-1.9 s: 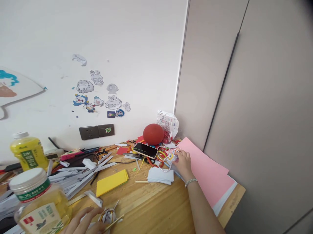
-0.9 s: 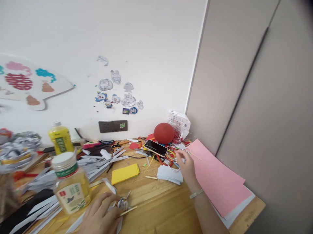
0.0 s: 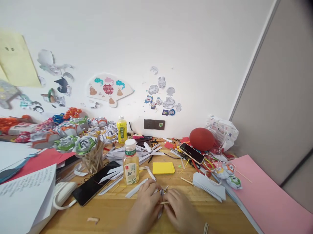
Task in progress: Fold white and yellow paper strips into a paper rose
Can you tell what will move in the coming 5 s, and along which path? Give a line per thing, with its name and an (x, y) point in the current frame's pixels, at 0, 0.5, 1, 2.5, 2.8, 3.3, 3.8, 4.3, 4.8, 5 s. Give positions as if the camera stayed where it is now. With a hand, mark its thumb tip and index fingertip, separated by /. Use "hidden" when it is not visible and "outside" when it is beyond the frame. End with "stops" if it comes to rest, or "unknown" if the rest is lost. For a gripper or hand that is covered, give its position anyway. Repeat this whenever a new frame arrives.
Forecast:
white and yellow paper rose: (162, 194) (162, 193) (163, 193) (166, 195) (165, 196) (165, 197) (164, 196) (164, 198) (163, 201) (162, 201)
left hand: (159, 199)/(164, 203) (159, 199)/(163, 205) (161, 201)/(164, 205) (161, 198)/(164, 203) (160, 199)/(164, 203) (160, 200)/(165, 203) (160, 201)/(165, 206) (162, 202)/(160, 207) (165, 211)/(161, 194) (165, 215)/(166, 192)
right hand: (167, 204)/(164, 206) (165, 202)/(163, 207) (166, 203)/(163, 209) (164, 209)/(161, 187) (164, 210)/(160, 188) (163, 209)/(160, 189) (162, 208)/(160, 189) (162, 209)/(160, 191) (161, 213)/(159, 195) (162, 211)/(161, 194)

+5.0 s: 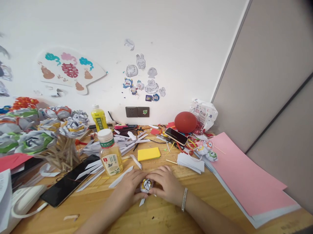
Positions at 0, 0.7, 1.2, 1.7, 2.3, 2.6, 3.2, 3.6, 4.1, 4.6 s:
left hand: (150, 197)/(151, 176) (152, 198)/(156, 178) (154, 198)/(155, 183) (154, 198)/(156, 183) (153, 199)/(155, 184) (154, 199)/(155, 184) (149, 199)/(150, 182) (144, 198)/(152, 184) (149, 196)/(154, 178) (147, 194)/(151, 177)
right hand: (147, 194)/(145, 179) (149, 190)/(151, 191) (148, 194)/(152, 194) (149, 196)/(152, 194) (149, 196)/(152, 193) (149, 196)/(153, 194) (152, 190)/(154, 189) (150, 191)/(152, 190) (150, 192)/(150, 192) (150, 191)/(150, 194)

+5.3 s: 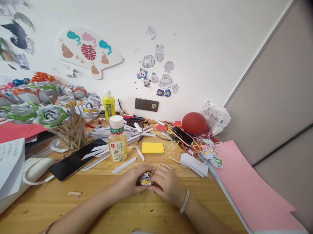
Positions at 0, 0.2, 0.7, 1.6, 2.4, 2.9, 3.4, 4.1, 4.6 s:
right hand: (148, 186)/(151, 184) (149, 183)/(152, 184) (149, 184)/(152, 185) (152, 182)/(153, 187) (152, 186)/(148, 184) (153, 189)/(148, 188) (152, 191)/(144, 187) (155, 180)/(149, 174) (155, 177)/(155, 180)

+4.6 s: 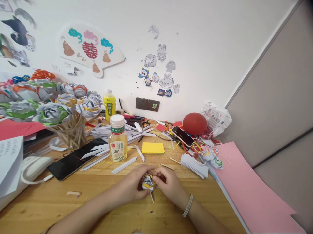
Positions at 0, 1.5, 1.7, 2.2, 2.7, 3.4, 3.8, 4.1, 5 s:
right hand: (155, 178)/(155, 180) (155, 180)/(154, 182) (153, 180)/(154, 183) (154, 180)/(153, 182) (154, 180)/(154, 182) (155, 179)/(153, 184) (156, 179)/(155, 183) (155, 177)/(154, 182) (155, 190)/(157, 188)

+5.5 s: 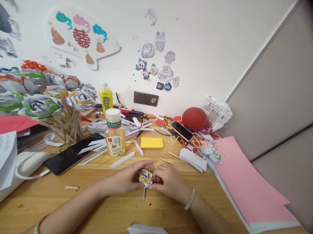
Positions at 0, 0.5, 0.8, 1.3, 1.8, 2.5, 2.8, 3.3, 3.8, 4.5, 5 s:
white and yellow paper rose: (146, 177) (143, 172) (145, 172) (149, 177) (148, 177) (149, 178) (151, 180) stops
left hand: (143, 186)/(155, 163) (144, 188)/(152, 157) (144, 181)/(151, 154) (144, 186)/(157, 160) (145, 186)/(156, 159) (144, 187)/(157, 161) (145, 191)/(156, 160) (147, 195)/(157, 163) (148, 190)/(160, 166) stops
right hand: (149, 190)/(154, 184) (150, 186)/(150, 180) (157, 169)/(154, 170) (153, 171)/(156, 175) (155, 171)/(155, 176) (158, 168)/(157, 174) (154, 169)/(155, 174) (151, 173)/(156, 176) stops

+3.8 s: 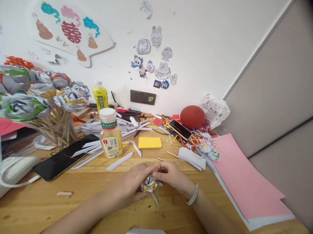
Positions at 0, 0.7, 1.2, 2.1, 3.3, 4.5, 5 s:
white and yellow paper rose: (149, 183) (149, 183) (149, 183) (149, 184) (149, 185) (153, 171) (152, 175)
left hand: (146, 192)/(159, 167) (146, 192)/(158, 167) (146, 193)/(158, 167) (145, 195)/(158, 165) (146, 196)/(158, 166) (147, 169)/(150, 161) (149, 169)/(148, 169)
right hand: (152, 175)/(156, 176) (152, 174)/(153, 178) (152, 174)/(155, 178) (154, 182)/(151, 185) (156, 183)/(151, 186) (158, 159)/(160, 163) (156, 167)/(153, 163)

